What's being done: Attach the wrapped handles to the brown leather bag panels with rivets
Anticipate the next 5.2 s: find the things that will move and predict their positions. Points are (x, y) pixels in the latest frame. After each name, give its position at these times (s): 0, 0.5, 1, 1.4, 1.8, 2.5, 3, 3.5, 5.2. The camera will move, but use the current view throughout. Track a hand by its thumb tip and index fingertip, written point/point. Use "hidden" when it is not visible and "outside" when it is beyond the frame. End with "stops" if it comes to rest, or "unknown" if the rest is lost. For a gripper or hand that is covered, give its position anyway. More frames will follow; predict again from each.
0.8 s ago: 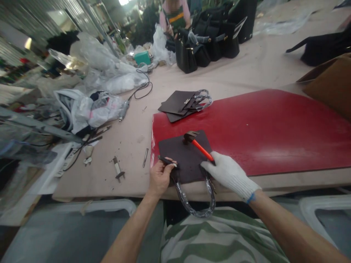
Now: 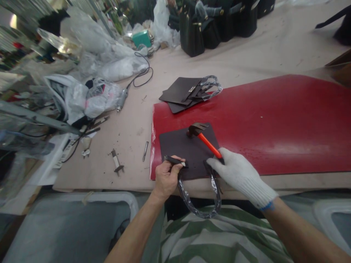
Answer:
claw hammer with red handle: (207, 142) (206, 142) (206, 142) (206, 142) (206, 141) (214, 138) (249, 148) (272, 157) hidden
flat dark metal punch: (174, 161) (178, 160) (179, 163) (180, 165) (184, 162) (187, 164) (189, 163) (189, 162) hidden
left hand: (181, 163)/(183, 161) (184, 163)/(186, 161) (184, 165)/(187, 163) (184, 166)/(187, 163) (188, 165)/(189, 163) (189, 168)/(191, 165) (189, 167)/(191, 165) (189, 168)/(191, 165) (149, 149)/(146, 146)
right hand: (211, 159)/(219, 162) (210, 159)/(219, 162) (211, 159)/(219, 162) (211, 160)/(219, 163) (211, 159)/(218, 162) (221, 155)/(232, 167) (269, 192)/(266, 192) (256, 187)/(249, 184) unknown

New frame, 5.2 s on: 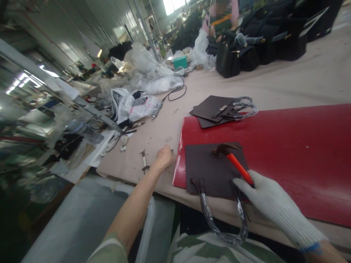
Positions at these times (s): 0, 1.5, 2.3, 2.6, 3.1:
claw hammer with red handle: hidden (236, 164) (268, 183) (291, 181) hidden
thin round steel punch: hidden (212, 174) (218, 180) stops
left hand: (174, 157)/(172, 153) (213, 172)/(212, 172) (216, 182)/(221, 183) stops

